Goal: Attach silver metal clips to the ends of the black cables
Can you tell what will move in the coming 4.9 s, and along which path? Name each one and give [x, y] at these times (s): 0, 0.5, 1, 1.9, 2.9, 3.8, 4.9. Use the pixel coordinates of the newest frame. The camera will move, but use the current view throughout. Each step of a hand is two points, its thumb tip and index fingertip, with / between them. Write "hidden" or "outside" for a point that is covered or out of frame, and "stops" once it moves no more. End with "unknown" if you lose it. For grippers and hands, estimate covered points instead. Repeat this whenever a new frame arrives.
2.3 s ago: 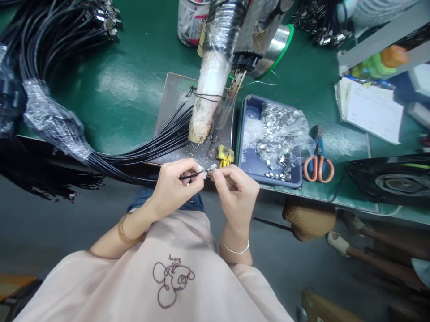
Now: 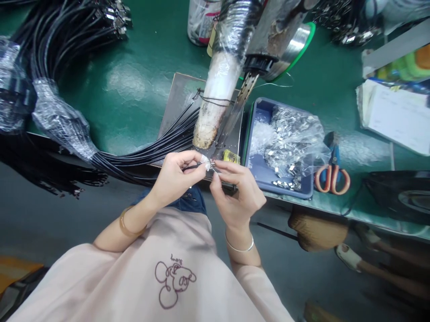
black cable: [190, 166] [193, 202] hidden hidden hidden hidden hidden
black cable: hidden hidden [188, 147] [133, 189] [189, 186] [190, 185] [188, 173]
silver metal clip: [212, 165] [204, 206] hidden hidden hidden hidden hidden
silver metal clip: hidden hidden hidden [274, 173] [212, 179] [210, 178] [212, 171]
thin piece of solder wire: hidden hidden hidden [268, 111] [233, 153] [225, 157] hidden
left hand: [207, 167]/[207, 172] [199, 204]/[198, 214] [187, 149]/[190, 151] [214, 196]/[204, 193] [213, 187]/[209, 190] [207, 180]/[208, 187] [209, 176]/[206, 179]
right hand: [213, 173]/[213, 179] [310, 200]/[313, 199] [276, 171]/[285, 177] [261, 166]/[278, 176] [218, 183]/[217, 188] [216, 182]/[208, 184] [217, 177]/[218, 178]

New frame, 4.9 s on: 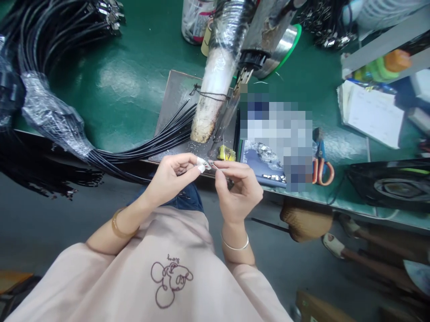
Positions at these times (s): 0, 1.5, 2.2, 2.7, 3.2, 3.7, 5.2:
black cable: [187, 167] [189, 160] [189, 158] [190, 160] [189, 160] [189, 163] [181, 175]
silver metal clip: [210, 165] [211, 157] [211, 157] [211, 156] [210, 157] [210, 160] [207, 174]
left hand: [207, 169]/[205, 173] [207, 161]/[208, 165] [208, 160]/[206, 162] [209, 159]/[206, 161] [207, 162]/[207, 162] [209, 164]/[206, 164] [201, 182]/[196, 182]
right hand: [215, 171]/[215, 172] [215, 164]/[214, 170] [215, 163]/[215, 170] [214, 161]/[212, 167] [213, 160]/[211, 165] [212, 164]/[211, 170] [222, 185]/[217, 193]

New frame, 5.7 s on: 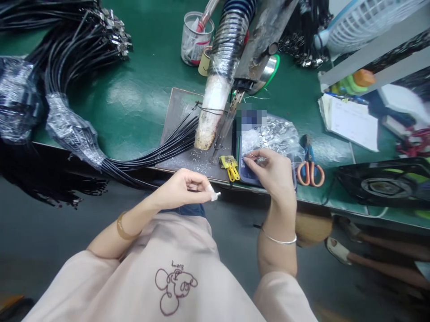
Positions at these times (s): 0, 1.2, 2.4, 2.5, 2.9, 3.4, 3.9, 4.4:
black cable: [195, 188] [193, 177] [192, 178] [192, 178] [193, 179] [192, 179] [190, 172] [192, 165]
silver metal clip: [218, 194] [209, 174] [209, 176] [209, 176] [210, 176] [212, 178] [212, 169] [212, 162]
left hand: [216, 199]/[210, 201] [206, 175]/[202, 181] [207, 177]/[202, 183] [207, 178]/[202, 183] [207, 177]/[202, 184] [207, 180]/[207, 186] [208, 171]/[210, 174] [206, 165]/[211, 168]
right hand: [244, 157]/[245, 160] [217, 172]/[216, 173] [218, 173]/[216, 174] [217, 173]/[215, 173] [217, 174]/[215, 174] [218, 172]/[213, 169] [243, 173]/[246, 167] [215, 169]/[216, 172]

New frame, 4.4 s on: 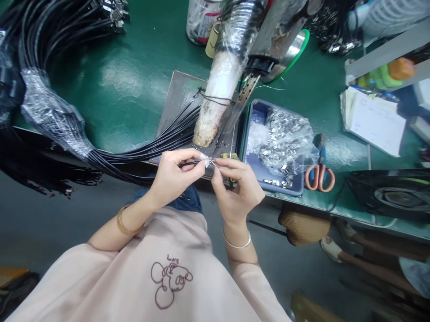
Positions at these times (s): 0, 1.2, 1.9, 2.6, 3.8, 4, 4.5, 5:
black cable: [189, 163] [188, 195] hidden hidden hidden hidden hidden hidden
black cable: hidden hidden [189, 146] [201, 197] [192, 179] [190, 180] [188, 180] [187, 176]
silver metal clip: [211, 161] [206, 197] hidden hidden hidden hidden hidden hidden
silver metal clip: hidden hidden hidden [232, 170] [211, 172] [208, 174] [210, 178] [210, 180]
thin piece of solder wire: [232, 146] hidden hidden hidden [223, 152] [222, 154] [218, 157] [214, 153]
left hand: [204, 163]/[209, 167] [204, 199]/[204, 202] [184, 148]/[189, 150] [208, 192]/[208, 198] [208, 177]/[210, 181] [204, 175]/[207, 182] [208, 180]/[207, 189] [205, 184]/[204, 188]

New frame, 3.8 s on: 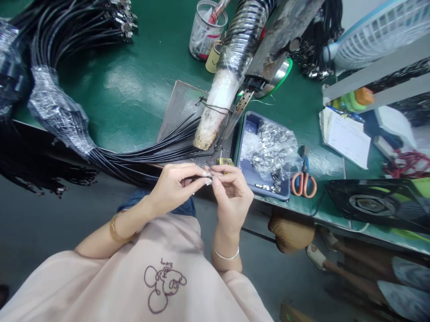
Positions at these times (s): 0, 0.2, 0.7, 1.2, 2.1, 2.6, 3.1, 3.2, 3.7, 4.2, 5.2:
black cable: [191, 180] [189, 180] [187, 180] [187, 177] [189, 169] [191, 163] [191, 161] [191, 161] [190, 162] [190, 163] [192, 169]
silver metal clip: [210, 174] [206, 176] [208, 178] [208, 181] [210, 169] [211, 163] [210, 162] [211, 162] [210, 163] [209, 163] [212, 168]
left hand: [206, 178]/[208, 182] [203, 176]/[205, 183] [207, 180]/[205, 190] [204, 184]/[202, 188] [207, 171]/[206, 177] [207, 165]/[209, 169] [208, 163]/[210, 167] [208, 163]/[210, 166] [206, 164]/[209, 167] [205, 166]/[208, 169] [208, 172]/[209, 175]
right hand: [211, 176]/[209, 182] [209, 179]/[206, 181] [210, 179]/[208, 179] [217, 177]/[213, 178] [212, 175]/[213, 178] [214, 169]/[212, 171] [214, 167]/[212, 171] [213, 168]/[212, 172] [213, 168]/[212, 172] [212, 168]/[212, 173] [216, 169]/[216, 172]

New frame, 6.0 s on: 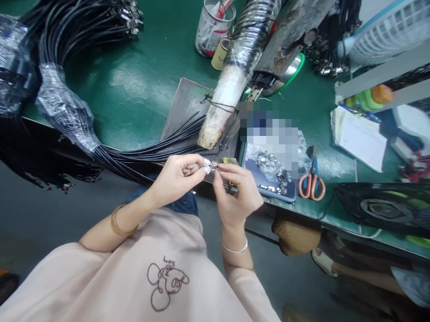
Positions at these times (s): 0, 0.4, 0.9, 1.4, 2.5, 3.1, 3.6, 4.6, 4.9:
black cable: [191, 170] [196, 166] [195, 165] [196, 182] [189, 175] [192, 181] [188, 175] [192, 179] [191, 181]
silver metal clip: [214, 166] [216, 162] [216, 163] [221, 190] [211, 174] [222, 186] [212, 172] [211, 177] [211, 178]
thin piece of solder wire: hidden hidden hidden [234, 159] [247, 141] [244, 149] [242, 156] [230, 152] [228, 153]
left hand: [210, 171]/[209, 175] [209, 166]/[209, 170] [209, 164]/[209, 170] [217, 189]/[211, 198] [204, 179]/[201, 182] [215, 185]/[208, 192] [206, 177]/[202, 181] [205, 178]/[202, 187] [205, 179]/[203, 187]
right hand: [215, 171]/[216, 175] [216, 167]/[215, 170] [216, 169]/[216, 174] [248, 184]/[245, 184] [252, 172]/[251, 176] [245, 168]/[249, 174] [243, 174]/[248, 180] [217, 177]/[215, 175] [216, 179]/[213, 177]

